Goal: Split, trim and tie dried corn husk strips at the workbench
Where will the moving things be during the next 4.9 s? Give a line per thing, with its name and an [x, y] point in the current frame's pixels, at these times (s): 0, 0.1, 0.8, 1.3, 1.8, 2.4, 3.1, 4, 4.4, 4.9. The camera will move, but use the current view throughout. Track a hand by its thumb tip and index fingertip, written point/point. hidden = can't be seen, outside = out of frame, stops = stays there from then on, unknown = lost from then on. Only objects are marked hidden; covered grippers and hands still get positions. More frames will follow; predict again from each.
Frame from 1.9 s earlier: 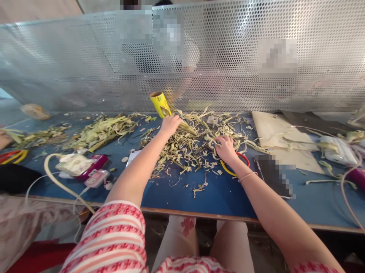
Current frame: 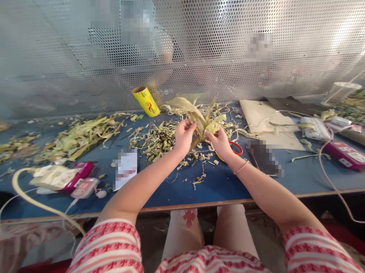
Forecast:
broad dried corn husk: [197, 119] [196, 119] [190, 116] [188, 115] [188, 116] [193, 112] [191, 115] [186, 116] [146, 115] [143, 118]
red and yellow handled scissors: [232, 149] [232, 149] [232, 149] [232, 149] [232, 149] [232, 149] [232, 149] [232, 149] [223, 150] [221, 137]
left hand: [198, 122]/[195, 124] [197, 121]/[194, 124] [188, 116]/[184, 121] [184, 113]/[180, 118] [185, 115]/[182, 118] [201, 126]/[197, 126] [195, 121]/[194, 120] [195, 123]/[193, 125] [163, 116]/[162, 114] [160, 119]/[158, 115]
right hand: [205, 131]/[209, 129] [206, 131]/[210, 129] [205, 129]/[210, 127] [205, 128]/[211, 127] [206, 128]/[210, 127] [207, 132]/[210, 130] [208, 128]/[211, 128] [209, 136]/[215, 127] [224, 153]/[226, 145] [216, 140]/[223, 129]

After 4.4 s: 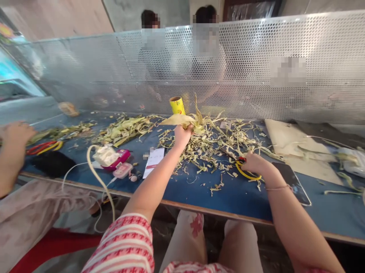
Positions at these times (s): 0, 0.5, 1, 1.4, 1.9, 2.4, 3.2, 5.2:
broad dried corn husk: [181, 121] [179, 123] [194, 130] [189, 128] [191, 130] [187, 124] [194, 128] [193, 139]
red and yellow handled scissors: [244, 165] [244, 150] [250, 144] [228, 164] [226, 166] [225, 164] [223, 161] [232, 159]
left hand: [193, 124]/[192, 122] [190, 125]/[189, 122] [190, 132]/[195, 129] [193, 128]/[194, 124] [204, 131]/[203, 126] [200, 129]/[199, 130] [204, 129]/[203, 135] [204, 134]/[204, 132]
right hand: [243, 168]/[246, 160] [238, 153]/[245, 144] [251, 136]/[240, 137] [227, 151]/[214, 166] [222, 155]/[211, 166] [222, 155]/[211, 165] [223, 151]/[212, 159] [230, 144]/[219, 159]

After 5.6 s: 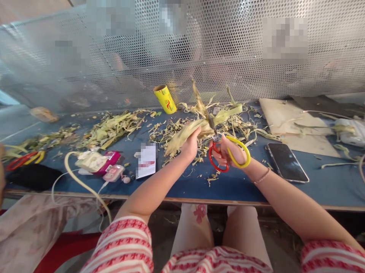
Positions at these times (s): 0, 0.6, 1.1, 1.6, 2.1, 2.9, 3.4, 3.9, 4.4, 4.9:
broad dried corn husk: [185, 133] [188, 130] [188, 129] [191, 127] [206, 124] [192, 115] [192, 113] [217, 124] [217, 128] [217, 129]
red and yellow handled scissors: [224, 147] [224, 144] [223, 145] [225, 143] [244, 127] [263, 120] [255, 128] [246, 137] stops
greenish husk stub with narrow leaves: hidden hidden hidden hidden [251, 100] [279, 98] [256, 111] [238, 121] stops
left hand: [199, 126]/[197, 123] [204, 127]/[203, 121] [202, 127]/[204, 120] [205, 130]/[206, 127] [209, 133]/[210, 127] [192, 124]/[189, 120] [192, 119]/[192, 118] [214, 135]/[213, 133] [209, 133]/[207, 136] [209, 129]/[205, 133]
right hand: [221, 133]/[212, 146] [224, 130]/[212, 145] [220, 133]/[213, 145] [221, 131]/[216, 142] [248, 112]/[235, 123] [271, 103]/[256, 113] unknown

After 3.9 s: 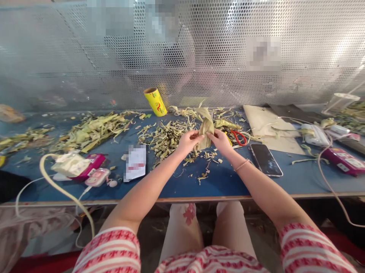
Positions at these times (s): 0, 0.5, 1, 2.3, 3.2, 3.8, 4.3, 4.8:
broad dried corn husk: [206, 127] [206, 131] [206, 132] [195, 117] stops
left hand: [203, 136]/[202, 135] [198, 135]/[197, 138] [198, 131]/[195, 135] [185, 133]/[185, 119] [168, 191]/[170, 174] [158, 202]/[152, 191] [164, 200]/[162, 190] [124, 179]/[126, 161]

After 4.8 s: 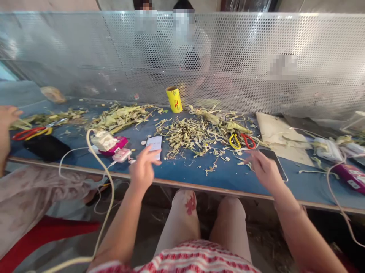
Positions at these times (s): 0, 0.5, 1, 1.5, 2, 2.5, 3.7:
greenish husk stub with narrow leaves: [236, 127] [236, 127] [234, 125] [240, 111] [233, 119] stops
left hand: [147, 157]/[150, 143] [204, 130]/[205, 130] [203, 129]/[198, 137] [203, 132]/[199, 138] [204, 134]/[201, 140] [201, 136]/[211, 125] [206, 140]/[204, 127]
right hand: [253, 158]/[244, 152] [237, 133]/[240, 127] [239, 131]/[243, 132] [242, 119]/[239, 123] [237, 133]/[245, 125] [219, 146]/[206, 146] [210, 148]/[208, 140]

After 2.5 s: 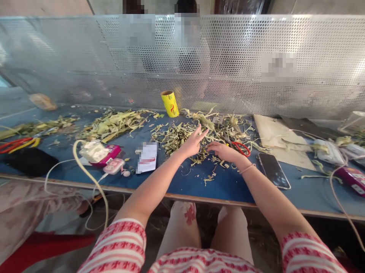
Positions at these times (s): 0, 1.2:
right hand: [218, 152]/[205, 152] [209, 155]/[207, 146]

